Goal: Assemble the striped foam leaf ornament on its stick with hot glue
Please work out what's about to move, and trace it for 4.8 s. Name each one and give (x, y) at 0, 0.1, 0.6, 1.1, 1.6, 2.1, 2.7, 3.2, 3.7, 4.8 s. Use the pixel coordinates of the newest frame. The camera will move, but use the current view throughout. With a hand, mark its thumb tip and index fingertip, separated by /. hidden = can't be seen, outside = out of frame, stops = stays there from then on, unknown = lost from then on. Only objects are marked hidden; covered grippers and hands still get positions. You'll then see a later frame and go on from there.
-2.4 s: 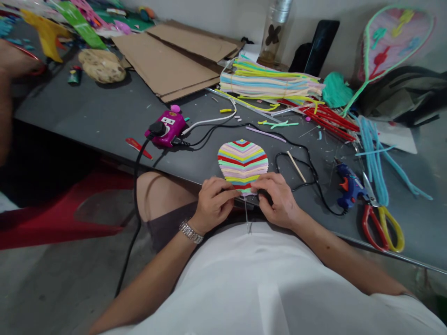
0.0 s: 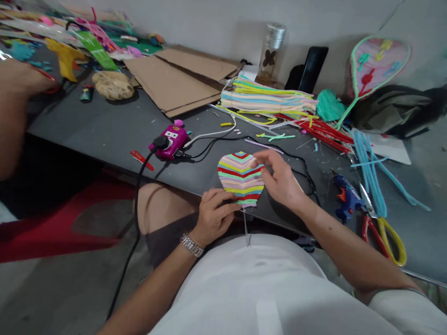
right hand: (264, 171)/(253, 160) (261, 160)/(249, 145) (254, 159)/(240, 144) (256, 162)/(240, 147) (257, 164)/(242, 152) (256, 164)/(242, 155) (256, 165)/(242, 156) (256, 164)/(242, 158) (256, 163)/(244, 157) (296, 110)/(289, 110)

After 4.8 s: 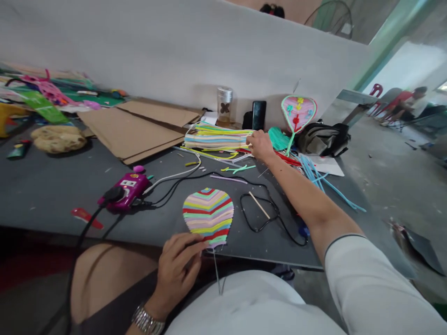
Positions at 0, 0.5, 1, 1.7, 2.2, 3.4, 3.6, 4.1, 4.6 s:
long cream pipe cleaner: hidden hidden (289, 147) (281, 147) (274, 146) (327, 132) (333, 136) (273, 198) (256, 265)
bundle of pastel pipe cleaners: (219, 140) (219, 140) (248, 149) (247, 149) (247, 149) (251, 129) (247, 135) (239, 151) (239, 151)
left hand: (196, 249)/(208, 245) (197, 248)/(207, 245) (199, 249)/(206, 245) (197, 248)/(205, 245) (190, 241)/(199, 234) (229, 129)/(228, 125) (226, 137)/(229, 126) (213, 218)/(213, 205) (200, 271)/(202, 272)
right hand: (252, 145)/(247, 145) (264, 139)/(263, 139) (292, 148)/(295, 143) (259, 206)/(261, 206) (270, 153)/(266, 152) (319, 131)/(314, 132) (322, 133)/(316, 134) (273, 197)/(271, 201) (238, 270)/(234, 263)

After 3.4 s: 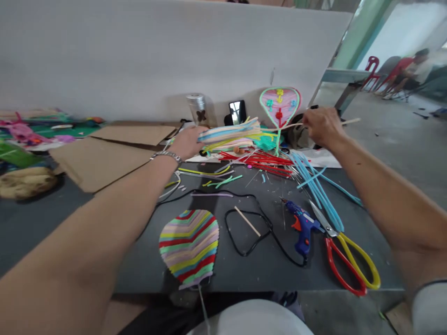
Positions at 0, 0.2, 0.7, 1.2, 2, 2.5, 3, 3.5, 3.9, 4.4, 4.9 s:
long cream pipe cleaner: (314, 123) (321, 126) (252, 217) (236, 313) (221, 316) (224, 295) (237, 272) (243, 261) (242, 262) (250, 258) (250, 262)
bundle of pastel pipe cleaners: (229, 134) (227, 142) (213, 163) stops
left hand: (205, 139)/(204, 134) (204, 148)/(205, 135) (172, 262)/(177, 241) (163, 334)/(168, 333) (157, 330)/(167, 316) (157, 321)/(167, 310) (184, 318)/(187, 317) (191, 307)/(191, 307) (190, 303)/(189, 306) (191, 297)/(189, 306) (191, 298)/(188, 307)
right hand: (305, 123)/(301, 124) (307, 125)/(301, 127) (252, 217)/(252, 221) (215, 321)/(208, 313) (195, 326)/(190, 331) (188, 312)/(187, 316) (207, 293)/(204, 302) (211, 291)/(207, 302) (211, 293)/(205, 303) (222, 285)/(216, 294) (216, 280)/(216, 290)

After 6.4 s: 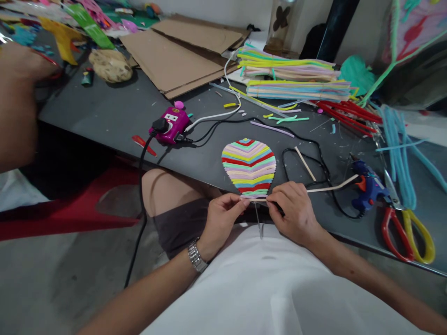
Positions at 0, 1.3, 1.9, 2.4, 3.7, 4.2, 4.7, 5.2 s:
long cream pipe cleaner: (306, 192) (300, 187) (287, 180) (304, 175) (306, 190) (307, 193) (294, 162) (280, 131)
left hand: (250, 200)/(247, 205) (250, 201)/(251, 204) (254, 210)/(257, 220) (250, 203)/(253, 208) (245, 199)/(248, 201) (262, 195)/(260, 197) unknown
right hand: (271, 200)/(268, 204) (264, 202)/(261, 207) (273, 205)/(271, 208) (273, 198)/(272, 203) (271, 196)/(268, 201) (268, 194)/(269, 201) (391, 196)/(382, 197) (407, 249)/(409, 240)

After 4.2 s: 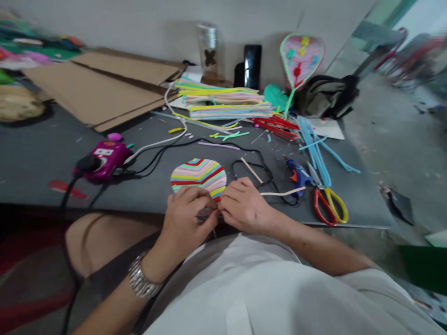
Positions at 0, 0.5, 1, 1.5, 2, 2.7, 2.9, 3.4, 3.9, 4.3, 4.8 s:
long cream pipe cleaner: (264, 194) (247, 170) (230, 146) (248, 131) (278, 126) (275, 131) stops
short cream pipe cleaner piece: hidden hidden hidden hidden hidden (212, 155) (189, 174) (206, 204) (210, 214) stops
red and yellow scissors: (326, 196) (326, 196) (324, 197) (290, 212) (271, 209) (273, 166) (262, 154) stops
right hand: (221, 205)/(225, 211) (308, 181)/(305, 183) (334, 217)/(335, 209) (285, 225)/(284, 226) (261, 218)/(275, 220) (265, 169)/(280, 178) (259, 157)/(271, 160) (211, 206)/(204, 206) (221, 204)/(219, 210) (219, 205)/(218, 213) (218, 209)/(217, 217)

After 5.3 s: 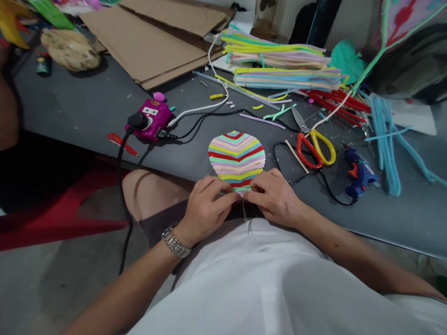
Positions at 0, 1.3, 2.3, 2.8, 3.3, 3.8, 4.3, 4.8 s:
striped leaf ornament on wire stick: (237, 159) (235, 159) (235, 152) (236, 154) (234, 154) (232, 152) stops
short cream pipe cleaner piece: (242, 194) (242, 195) (243, 184) (246, 184) (245, 183) (241, 181) stops
blue hot glue gun: (360, 171) (360, 171) (360, 171) (360, 171) (387, 165) (339, 175) (281, 187) (277, 187)
left hand: (229, 196)/(239, 197) (235, 197)/(239, 197) (230, 182)/(236, 182) (233, 184)/(237, 185) (233, 182)/(235, 185) (230, 178)/(234, 180) stops
right hand: (255, 194)/(248, 200) (251, 196)/(248, 200) (258, 180)/(251, 184) (336, 173)/(338, 172) (385, 175)/(391, 182) (322, 203)/(317, 194) (271, 203)/(273, 201) (270, 202)/(271, 198)

